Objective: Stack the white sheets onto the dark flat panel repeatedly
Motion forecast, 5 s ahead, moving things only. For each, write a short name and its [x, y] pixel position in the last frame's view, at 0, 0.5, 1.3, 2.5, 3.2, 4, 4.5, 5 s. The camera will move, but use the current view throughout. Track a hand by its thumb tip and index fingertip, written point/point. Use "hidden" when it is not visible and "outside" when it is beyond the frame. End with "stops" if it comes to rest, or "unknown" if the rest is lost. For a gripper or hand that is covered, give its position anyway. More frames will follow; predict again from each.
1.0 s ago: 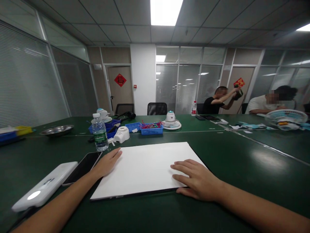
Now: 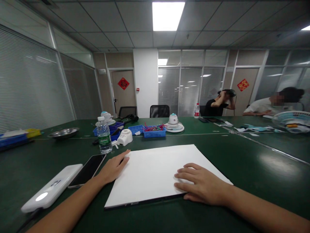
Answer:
dark flat panel: [164, 173] [164, 171] [165, 169] [179, 161] [251, 148] [254, 146] [205, 172] [179, 172]
opaque white sheet: [164, 171] [164, 168] [165, 164] [178, 153] hidden hidden [246, 140] [246, 140]
left hand: [128, 158]/[129, 150] [126, 158]/[131, 153] [128, 166]/[132, 157] [133, 162]/[140, 155] [130, 160]/[132, 149] [130, 159]/[129, 146] [130, 154]/[131, 151] [133, 165]/[135, 157]
right hand: [186, 198]/[176, 187] [190, 208]/[183, 203] [199, 194]/[192, 191] [202, 164]/[194, 160] [238, 134]/[238, 131] [239, 133]/[235, 131] [194, 188]/[186, 179] [189, 214]/[171, 189]

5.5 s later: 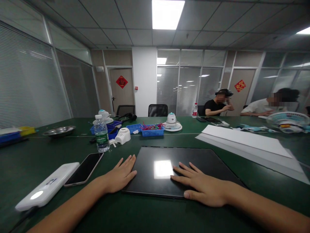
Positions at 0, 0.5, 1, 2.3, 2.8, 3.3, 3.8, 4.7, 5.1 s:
dark flat panel: [178, 170] [174, 172] [177, 172] [164, 176] [164, 176] [164, 176] [165, 176] [164, 167] [157, 162]
clear rigid plate: hidden hidden [177, 172] [166, 173] [163, 175] hidden hidden hidden hidden
left hand: [136, 172]/[138, 157] [129, 189]/[135, 158] [133, 193]/[139, 159] [136, 166]/[133, 154] [135, 167]/[131, 155] [135, 172]/[140, 159] [136, 173]/[140, 160] [154, 194]/[161, 173] [146, 181]/[150, 167]
right hand: [188, 199]/[173, 177] [187, 194]/[173, 176] [200, 154]/[203, 147] [202, 149]/[201, 143] [196, 158]/[195, 149] [211, 148]/[209, 145] [196, 158]/[193, 148] [209, 152]/[209, 143] [228, 150]/[234, 143]

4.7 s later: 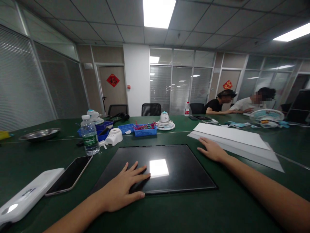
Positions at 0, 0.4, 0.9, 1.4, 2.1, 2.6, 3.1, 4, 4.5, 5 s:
dark flat panel: [154, 167] [147, 163] [149, 168] stops
opaque white sheet: [229, 135] [229, 135] [231, 138] [231, 138] [231, 144] [229, 149] [162, 163] [151, 163] stops
left hand: [143, 195]/[151, 174] [136, 183]/[141, 168] [113, 158]/[111, 155] [114, 162]/[114, 156] [114, 162]/[113, 156] [113, 163]/[115, 158] [118, 161]/[118, 151] [116, 161]/[118, 156] [115, 162]/[117, 158] [117, 158]/[117, 158]
right hand: [199, 149]/[199, 140] [217, 146]/[221, 140] [212, 147]/[218, 137] [211, 147]/[218, 139] [213, 146]/[215, 139] [207, 144]/[207, 146] [169, 181]/[170, 181] [210, 145]/[213, 146] [208, 143]/[208, 144] unknown

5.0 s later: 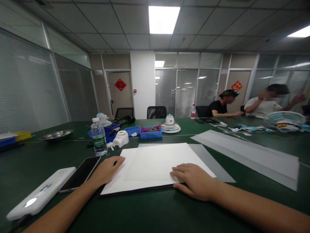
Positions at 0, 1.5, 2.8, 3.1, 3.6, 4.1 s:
translucent white sheet: [245, 155] [229, 151] [159, 161] [159, 161] hidden hidden
translucent white sheet: hidden [257, 161] [245, 154] [243, 152] [186, 159] [167, 164]

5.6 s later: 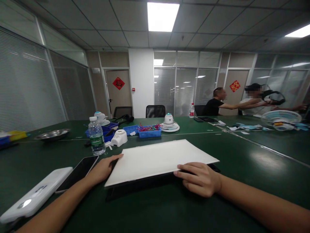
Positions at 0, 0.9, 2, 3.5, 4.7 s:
dark flat panel: [159, 175] [164, 161] [166, 157] [173, 166] [228, 150]
opaque white sheet: [157, 160] [165, 159] [166, 157] [174, 149] hidden
translucent white sheet: [157, 160] [164, 158] [166, 153] hidden hidden
left hand: [116, 163]/[123, 155] [121, 167]/[132, 160] [129, 165]/[137, 152] [140, 155]/[143, 145] [140, 155]/[138, 153]
right hand: [186, 183]/[185, 185] [184, 172]/[179, 169] [184, 162]/[186, 166] [197, 154]/[190, 147] [222, 139]/[217, 138]

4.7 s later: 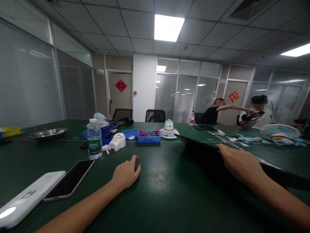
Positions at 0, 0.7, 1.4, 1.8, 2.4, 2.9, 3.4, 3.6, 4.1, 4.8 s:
dark flat panel: [232, 165] [199, 178] [141, 200] [143, 190] [150, 188] [148, 198] stops
opaque white sheet: hidden [225, 163] [225, 163] [219, 159] [228, 160] [192, 173] [165, 183] [166, 183] [169, 184] [153, 189]
left hand: [140, 164]/[137, 161] [126, 143]/[126, 148] [120, 186]/[127, 170] [121, 178]/[126, 166] [116, 171]/[117, 168] [118, 165]/[120, 162] [126, 183]/[128, 168] [126, 184]/[128, 168] [125, 191]/[130, 175] [123, 183]/[125, 176]

